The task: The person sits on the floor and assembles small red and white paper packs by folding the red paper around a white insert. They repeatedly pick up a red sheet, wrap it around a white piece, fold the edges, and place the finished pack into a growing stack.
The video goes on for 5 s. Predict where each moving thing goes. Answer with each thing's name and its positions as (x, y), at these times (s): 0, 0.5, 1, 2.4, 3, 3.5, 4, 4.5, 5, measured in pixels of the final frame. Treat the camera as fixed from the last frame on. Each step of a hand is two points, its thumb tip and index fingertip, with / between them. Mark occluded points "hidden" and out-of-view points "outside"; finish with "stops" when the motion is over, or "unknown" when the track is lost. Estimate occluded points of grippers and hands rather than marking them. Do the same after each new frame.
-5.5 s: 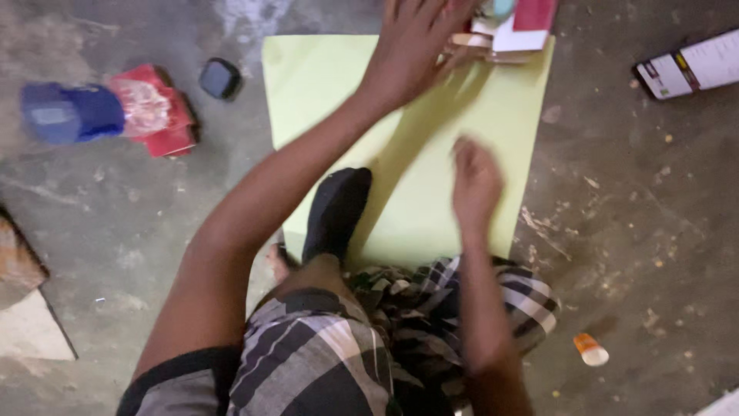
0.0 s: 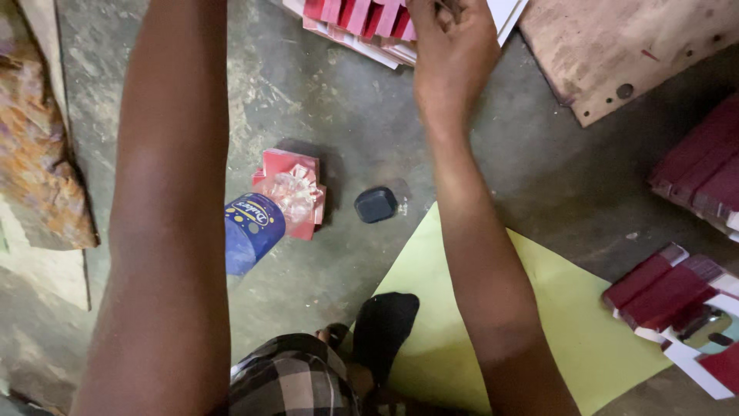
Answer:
stack of pink and white pack blanks: hidden (360, 4) (536, 182) (494, 218) (501, 203) (497, 210) (501, 212) (494, 206) (498, 205)
red and white pack blank: hidden hidden hidden hidden hidden hidden hidden (606, 371) (551, 349)

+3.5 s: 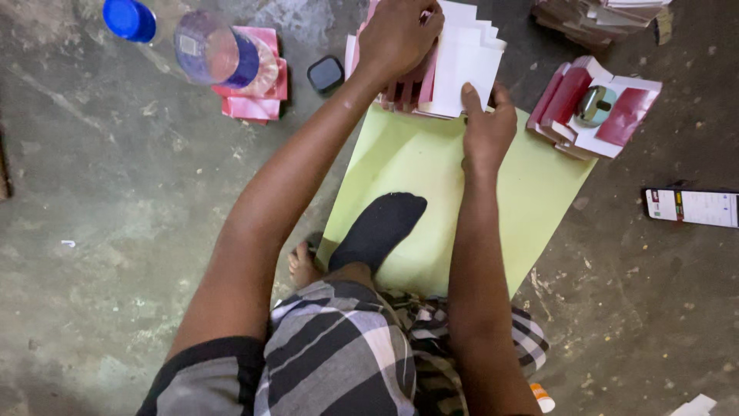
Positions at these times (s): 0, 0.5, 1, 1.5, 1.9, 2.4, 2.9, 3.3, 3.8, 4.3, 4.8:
small black earbud case: (326, 74) (326, 74) (326, 74) (326, 74) (326, 74) (326, 74) (326, 74) (326, 74) (326, 74) (323, 71) (367, 65)
red and white pack blank: hidden hidden (521, 92) (489, 163) (463, 172) stops
red and white pack blank: hidden hidden hidden hidden hidden (489, 45) (465, 53) (469, 54) (461, 56) (466, 58) hidden
left hand: (439, 13)/(437, 12) (437, 16)/(433, 11) (435, 16)/(430, 13) (440, 20)/(434, 14) (442, 17)/(429, 18) (442, 24)/(433, 16) (466, 23)/(438, 18) (457, 47)/(436, 9) (408, 46)/(396, 14) (337, 91)/(328, 48) (472, 80)/(484, 53)
right hand: (464, 78)/(483, 70) (470, 89)/(480, 83) (529, 112)/(531, 97) (506, 169)/(505, 159) (517, 127)/(529, 119) (492, 41)/(508, 32) (472, 31)/(478, 26) (478, 29)/(490, 19) (470, 32)/(491, 14) (459, 46)/(464, 41) (517, 29)/(471, 38)

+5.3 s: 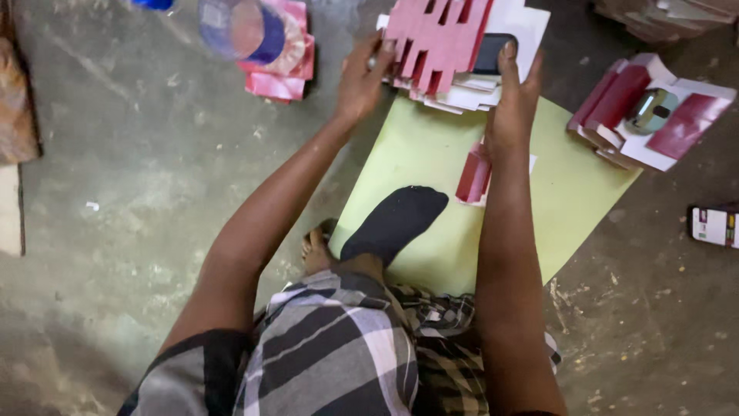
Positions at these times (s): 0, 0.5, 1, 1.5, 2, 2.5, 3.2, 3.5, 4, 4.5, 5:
stack of pink and white pack blanks: (456, 49) (430, 30) (423, 51) (413, 48) (426, 49) (433, 40) (430, 32) (434, 38) (433, 23) (436, 23) (437, 14)
left hand: (394, 31)/(382, 10) (378, 5)/outside (381, 20)/outside (397, 46)/outside (427, 81)/(384, 2) (434, 82)/(398, 1) (416, 66)/(419, 7) (424, 67)/(421, 10) (429, 65)/(427, 3) (431, 62)/(431, 2) (434, 57)/outside
right hand: (511, 29)/(535, 18) (484, 1)/outside (522, 16)/outside (483, 1)/outside (518, 12)/outside (513, 16)/(506, 10) (515, 11)/(522, 12) outside/(460, 13) outside outside outside

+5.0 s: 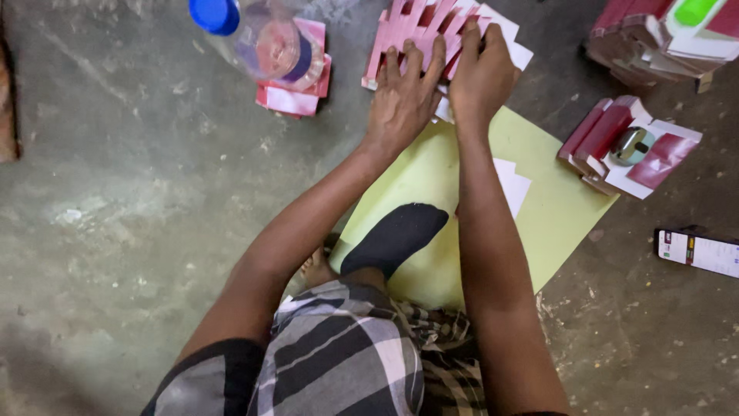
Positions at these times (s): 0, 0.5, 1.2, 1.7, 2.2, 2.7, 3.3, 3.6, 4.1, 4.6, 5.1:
stack of pink and white pack blanks: (445, 52) (438, 52) (434, 55) (430, 62) (431, 69) (433, 58) (429, 53) (430, 55) (431, 54) (432, 63) (435, 48)
red and white pack blank: hidden (490, 51) (484, 65) (494, 98) (548, 101) (486, 79) (487, 54) (520, 100) (497, 174) (472, 172) (472, 172)
left hand: (436, 88)/(440, 33) (437, 85)/(440, 33) (435, 84)/(438, 33) (426, 81)/(436, 32) (425, 83)/(432, 33) (427, 97)/(426, 41) (430, 103)/(421, 44) (424, 97)/(423, 48) (422, 89)/(421, 46) (423, 90)/(423, 47) (388, 38)/(374, 12)
right hand: (474, 0)/(473, 31) (480, 18)/(485, 32) (484, 19)/(486, 48) (515, 68)/(505, 89) (571, 85)/(561, 99) (487, 46)/(489, 61) (487, 22)/(487, 45) (545, 85)/(541, 100) (488, 148)/(487, 151) (490, 110)/(512, 98) (460, 44)/(474, 28)

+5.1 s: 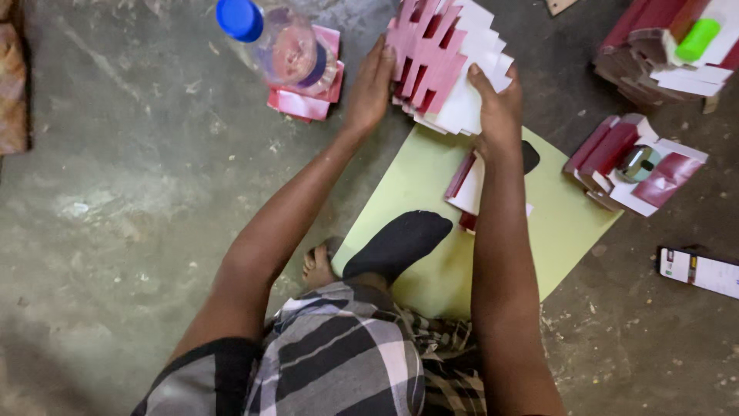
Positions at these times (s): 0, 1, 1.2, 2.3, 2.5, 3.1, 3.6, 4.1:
stack of pink and white pack blanks: (447, 64) (444, 60) (445, 60) (437, 102) stops
red and white pack blank: (487, 214) (487, 214) (487, 214) (487, 214) (487, 214) (487, 214) (493, 214) (504, 254)
red and white pack blank: (476, 185) (476, 185) (476, 185) (477, 175) (432, 187) (440, 237) (415, 174) (386, 209)
left hand: (400, 50)/(387, 24) (422, 76)/(380, 26) (451, 110)/(414, 41) (436, 199)/(437, 198) (436, 184)/(433, 174) (437, 215)/(446, 202) (410, 159)/(418, 145) (379, 179)/(386, 163)
right hand: (470, 59)/(483, 43) (497, 36)/(518, 31) (506, 36)/(511, 36) (470, 229)/(489, 220) (441, 240)/(484, 228) (446, 227)/(459, 210) (467, 206)/(498, 205) (494, 254)/(503, 250)

